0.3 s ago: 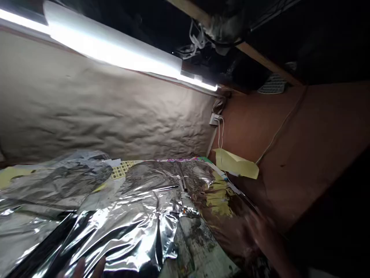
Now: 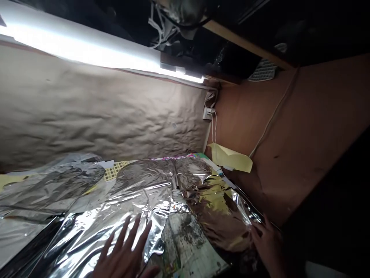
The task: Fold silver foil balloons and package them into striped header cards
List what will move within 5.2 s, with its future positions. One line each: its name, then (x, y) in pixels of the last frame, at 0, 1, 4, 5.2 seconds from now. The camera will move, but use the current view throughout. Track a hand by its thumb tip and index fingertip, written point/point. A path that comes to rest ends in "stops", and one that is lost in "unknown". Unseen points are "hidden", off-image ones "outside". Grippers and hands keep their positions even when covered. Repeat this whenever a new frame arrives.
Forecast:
silver foil balloon: (165, 199) (191, 203) (148, 204) (138, 213)
right hand: (250, 225)/(249, 222) (246, 216)/(243, 206) (183, 155)/(185, 151) (155, 157)/(157, 159)

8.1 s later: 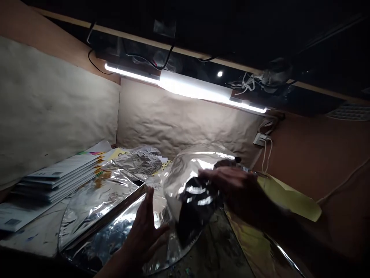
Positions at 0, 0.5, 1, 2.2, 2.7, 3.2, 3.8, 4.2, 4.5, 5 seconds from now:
silver foil balloon: (191, 197) (178, 235) (185, 210) (178, 195) (183, 198) (184, 201) (183, 211) (168, 192) (172, 199) (178, 239)

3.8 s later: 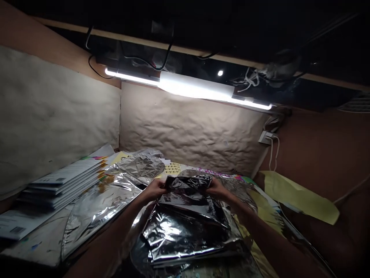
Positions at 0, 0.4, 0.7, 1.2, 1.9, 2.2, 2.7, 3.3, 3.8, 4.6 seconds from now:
silver foil balloon: (188, 216) (171, 196) (176, 204) (184, 247) (191, 235) (192, 246) (190, 255) (190, 229) (192, 233) (190, 237)
left hand: (173, 191)/(170, 193) (160, 177)/(158, 177) (184, 242)/(188, 224) (136, 266)/(149, 244) (165, 242)/(161, 227) (164, 277)/(183, 259) outside/(177, 260) (173, 217)/(168, 226) (188, 238)/(186, 213) (183, 240)/(186, 214)
right hand: (198, 191)/(197, 186) (192, 187)/(194, 174) (167, 230)/(170, 217) outside (220, 254)/(220, 228) outside/(215, 264) outside/(219, 277) (214, 227)/(222, 246) (218, 226)/(221, 238) (197, 271)/(196, 237)

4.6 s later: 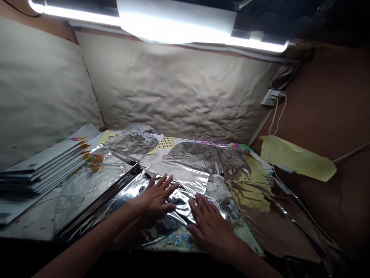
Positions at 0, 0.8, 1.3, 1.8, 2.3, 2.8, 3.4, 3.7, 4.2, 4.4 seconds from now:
silver foil balloon: (182, 202) (175, 228) (175, 226) (175, 198) (185, 220) (190, 220) (191, 206) (194, 198) (195, 191) (193, 191)
left hand: (176, 206)/(179, 183) (166, 255)/(177, 220) (149, 250)/(168, 223) (161, 206)/(159, 187) (164, 236)/(181, 216) (177, 229)/(189, 209) (173, 220)/(186, 196) (183, 201)/(185, 198) (183, 191)/(181, 172) (183, 190)/(181, 168)
right hand: (188, 229)/(189, 202) (201, 251)/(181, 236) (191, 237)/(179, 230) unknown

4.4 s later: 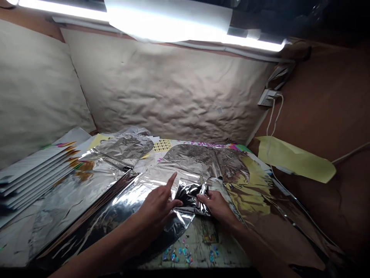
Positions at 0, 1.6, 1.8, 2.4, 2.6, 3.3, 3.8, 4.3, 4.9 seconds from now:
silver foil balloon: (191, 197) (199, 195) (204, 194) (203, 201) (204, 200) (200, 201) (195, 196) (194, 197) (196, 204)
striped header card: (249, 154) (249, 154) (249, 154) (249, 154) (249, 154) (249, 154) (247, 147) (245, 141) (216, 168)
left hand: (180, 197)/(178, 173) (189, 191)/(180, 185) (192, 191)/(186, 179) (195, 183)/(190, 171) (201, 197)/(199, 178) (203, 205)/(199, 186) (200, 206)/(200, 186) (203, 206)/(200, 186) (180, 162)/(187, 162)
right hand: (197, 194)/(199, 200) (209, 186)/(215, 174) (218, 182)/(207, 179) (208, 187)/(206, 187) (204, 188)/(203, 188) (237, 149)/(238, 151) unknown

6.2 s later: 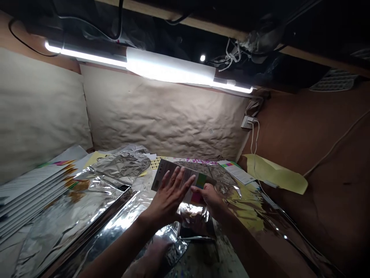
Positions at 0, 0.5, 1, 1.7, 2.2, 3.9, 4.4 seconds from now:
silver foil balloon: (195, 221) (197, 221) (201, 229) (208, 240) (197, 209) (196, 205) hidden
striped header card: (179, 181) (163, 189) (167, 213) (174, 229) (168, 206) (167, 202) (166, 200)
left hand: (180, 210)/(193, 176) (164, 208)/(172, 175) (161, 241)/(176, 196) (170, 267)/(188, 209) (173, 234)/(183, 192) (171, 223)/(184, 190) (171, 218)/(181, 186)
right hand: (191, 186)/(190, 185) (196, 206)/(191, 194) unknown

